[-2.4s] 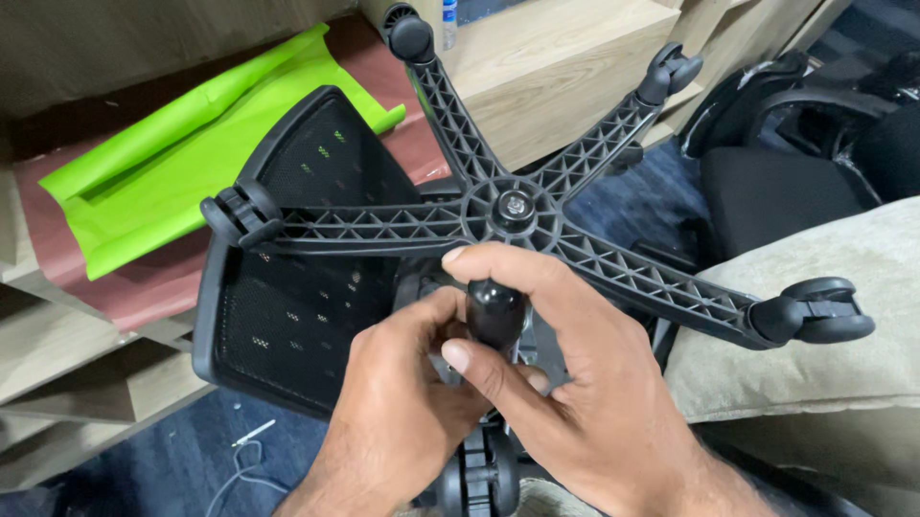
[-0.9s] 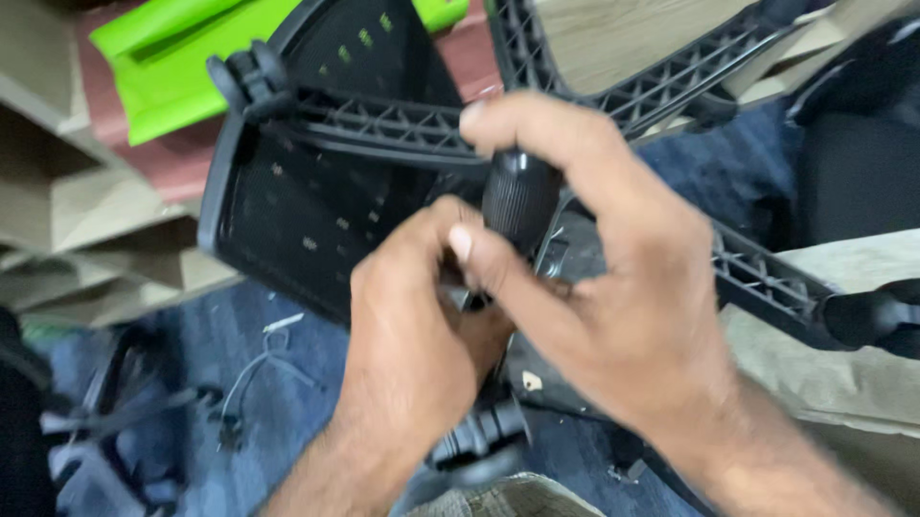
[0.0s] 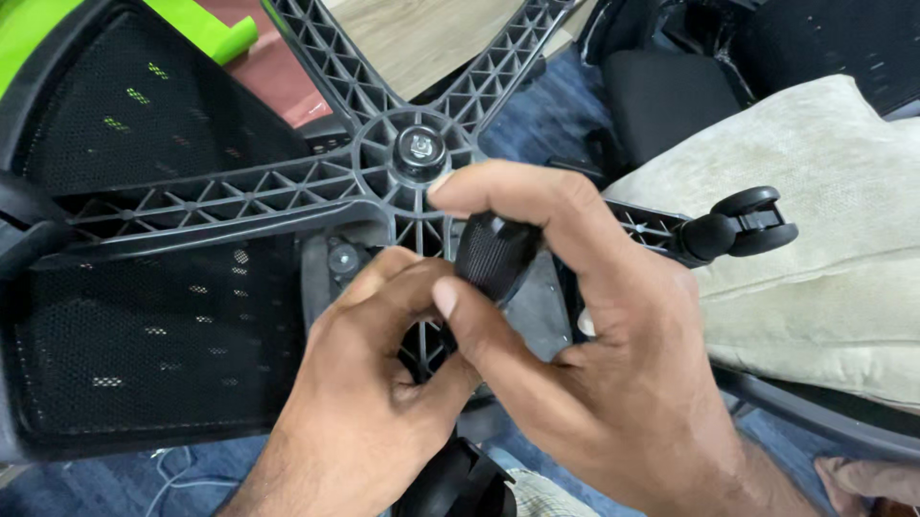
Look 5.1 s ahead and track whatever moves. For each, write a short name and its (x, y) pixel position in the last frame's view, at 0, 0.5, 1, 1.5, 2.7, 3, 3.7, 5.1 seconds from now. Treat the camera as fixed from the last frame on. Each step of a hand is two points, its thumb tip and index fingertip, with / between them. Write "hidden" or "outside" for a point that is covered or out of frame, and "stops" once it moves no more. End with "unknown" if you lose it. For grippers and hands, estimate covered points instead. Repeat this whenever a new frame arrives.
black-handled screwdriver: (492, 261) (443, 274) (457, 318) (462, 326) (504, 345) (543, 325) (525, 330) (436, 305)
left hand: (479, 348)/(471, 291) (446, 363)/(444, 308) (436, 393)/(426, 320) (425, 396)/(430, 332) (517, 374)/(463, 350) (512, 395)/(499, 326) (497, 385)/(471, 318) (436, 397)/(414, 324)
right hand: (451, 294)/(458, 196) (397, 335)/(410, 189) (404, 373)/(421, 283) (389, 387)/(406, 272) (494, 445)/(483, 329) (558, 405)/(534, 245) (522, 415)/(498, 243) (395, 362)/(400, 219)

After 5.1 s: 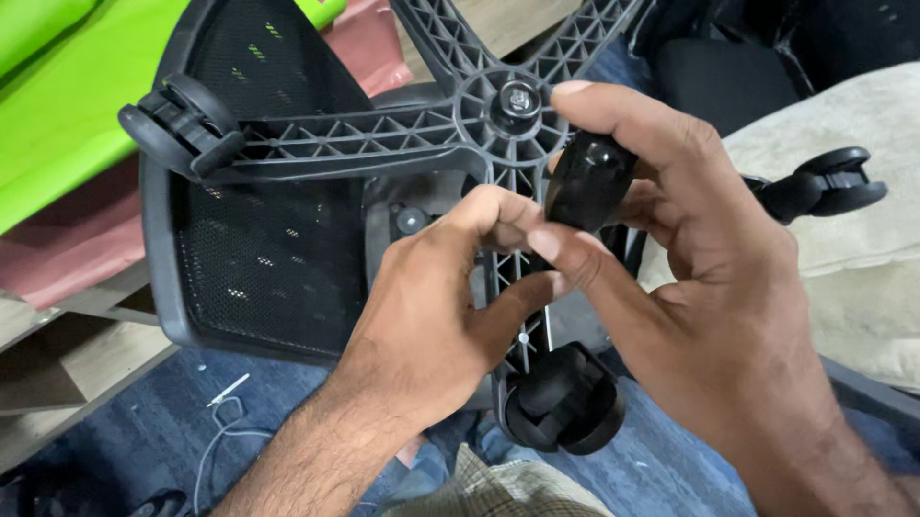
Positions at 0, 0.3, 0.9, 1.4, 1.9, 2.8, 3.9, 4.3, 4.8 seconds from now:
black-handled screwdriver: (585, 190) (607, 165) (587, 181) (566, 184) (558, 143) (513, 182) (513, 147) (502, 157) (529, 157)
left hand: (568, 277)/(553, 214) (542, 277)/(549, 181) (588, 273)/(569, 202) (561, 278)/(563, 234) (568, 253)/(549, 197) (523, 270)/(541, 208) (501, 256)/(513, 202) (501, 256)/(486, 209) (533, 252)/(520, 208)
right hand: (544, 238)/(576, 105) (575, 213)/(615, 67) (592, 230)/(601, 80) (552, 243)/(560, 73) (548, 212)/(558, 22) (506, 223)/(486, 89) (471, 173)/(471, 55) (456, 182)/(456, 80) (476, 186)/(484, 118)

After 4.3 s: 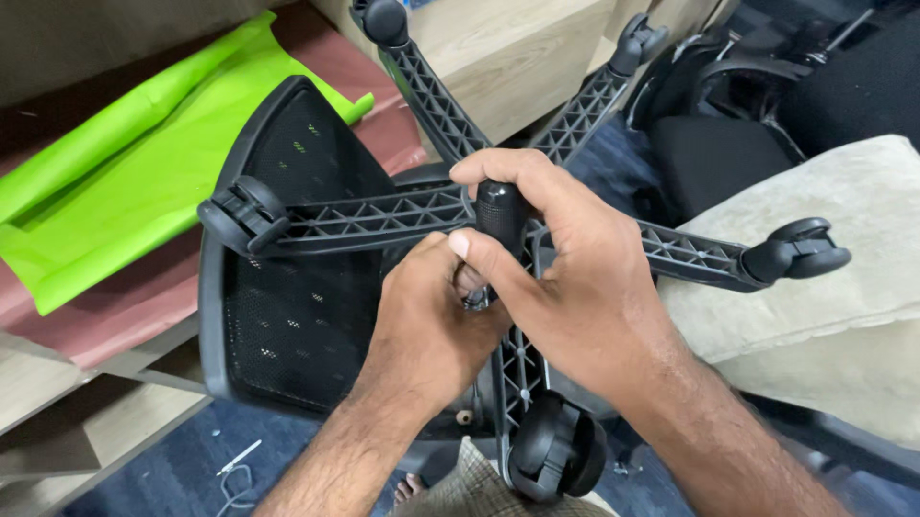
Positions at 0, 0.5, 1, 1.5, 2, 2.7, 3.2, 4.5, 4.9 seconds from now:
black-handled screwdriver: (499, 220) (519, 219) (533, 230) (556, 216) (545, 228) (593, 239) (568, 229) (593, 203) (564, 215)
left hand: (504, 301)/(489, 261) (530, 295)/(517, 260) (532, 303)/(502, 293) (549, 308)/(538, 273) (537, 316)/(528, 280) (564, 320)/(554, 271) (576, 301)/(572, 253) (582, 293)/(558, 264) (577, 299)/(564, 262)
right hand: (463, 240)/(461, 168) (479, 242)/(482, 193) (511, 248)/(505, 188) (550, 240)/(540, 166) (540, 251)/(525, 202) (583, 256)/(567, 203) (559, 271)/(564, 167) (581, 237)/(586, 158) (568, 262)/(567, 145)

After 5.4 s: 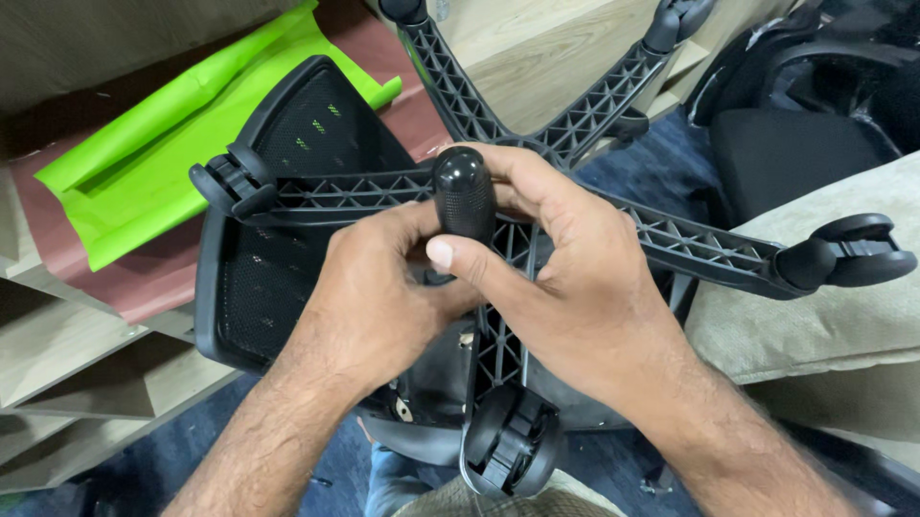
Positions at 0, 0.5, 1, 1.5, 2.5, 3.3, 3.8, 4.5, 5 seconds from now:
black-handled screwdriver: (464, 201) (455, 188) (469, 169) (478, 207) (510, 189) (494, 209) (501, 199) (492, 203) (481, 208)
left hand: (488, 284)/(477, 218) (462, 285)/(468, 241) (485, 280)/(487, 242) (496, 285)/(505, 226) (517, 275)/(509, 215) (493, 300)/(497, 231) (489, 276)/(507, 226) (471, 291)/(478, 245) (461, 309)/(485, 258)
right hand: (438, 255)/(452, 157) (449, 247)/(456, 117) (457, 230)/(453, 110) (453, 260)/(456, 140) (490, 217)/(481, 125) (477, 241)/(467, 151) (472, 227)/(471, 141) (439, 219)/(450, 139) (456, 231)/(442, 138)

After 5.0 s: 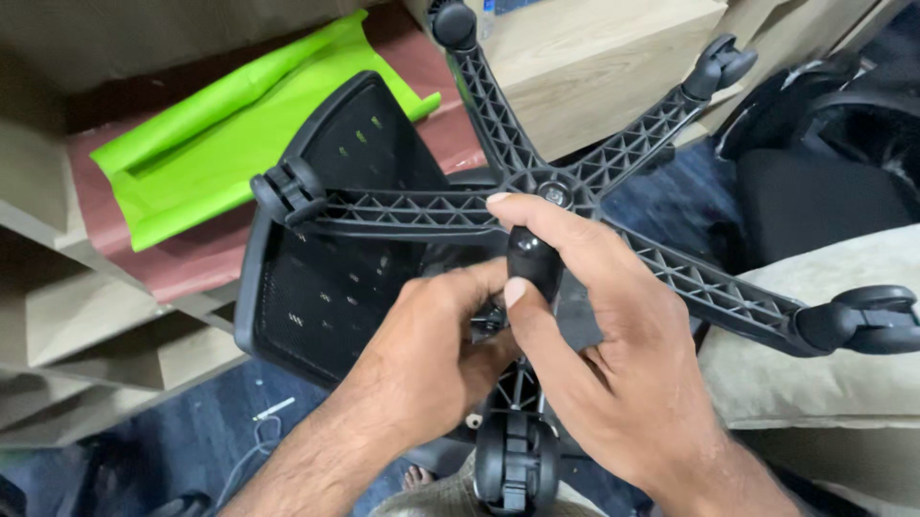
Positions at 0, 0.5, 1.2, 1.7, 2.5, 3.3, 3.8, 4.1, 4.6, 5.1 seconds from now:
black-handled screwdriver: (533, 264) (558, 261) (546, 277) (550, 266) (553, 247) (519, 248) (510, 244) (523, 248) (527, 246) (534, 262)
left hand: (499, 353)/(525, 304) (538, 356)/(524, 323) (546, 346)/(553, 282) (552, 354)/(529, 301) (549, 317)/(538, 296) (512, 312)/(513, 262) (513, 320)/(513, 268) (507, 314)/(484, 282) (502, 326)/(495, 277) (511, 330)/(511, 281)
right hand: (517, 294)/(513, 207) (544, 292)/(535, 208) (512, 305)/(523, 218) (522, 304)/(536, 200) (530, 293)/(543, 167) (507, 293)/(504, 182) (494, 267)/(485, 189) (487, 270)/(492, 200) (507, 268)/(501, 188) (505, 281)/(503, 206)

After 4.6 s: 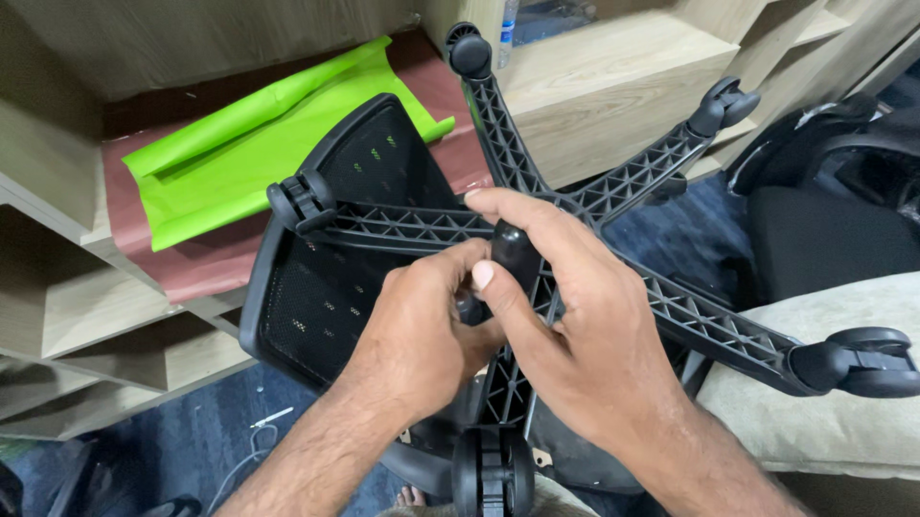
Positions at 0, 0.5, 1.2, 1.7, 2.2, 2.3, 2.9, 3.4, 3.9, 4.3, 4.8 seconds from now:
black-handled screwdriver: (515, 256) (519, 271) (508, 278) (518, 272) (509, 277) (505, 281) (516, 270) (517, 263) (526, 256) (547, 254) (533, 270)
left hand: (490, 334)/(487, 286) (498, 337)/(500, 290) (514, 327)/(499, 284) (515, 321)/(508, 260) (504, 332)/(503, 270) (501, 340)/(496, 283) (513, 333)/(542, 274) (528, 319)/(528, 265) (521, 323)/(522, 273) (538, 323)/(542, 279) (522, 333)/(520, 288)
right hand: (488, 273)/(484, 197) (486, 286)/(487, 214) (476, 290)/(471, 233) (491, 283)/(481, 220) (483, 295)/(473, 229) (480, 298)/(468, 238) (494, 294)/(486, 217) (497, 286)/(492, 208) (510, 287)/(508, 183) (528, 283)/(535, 179) (504, 299)/(510, 218)

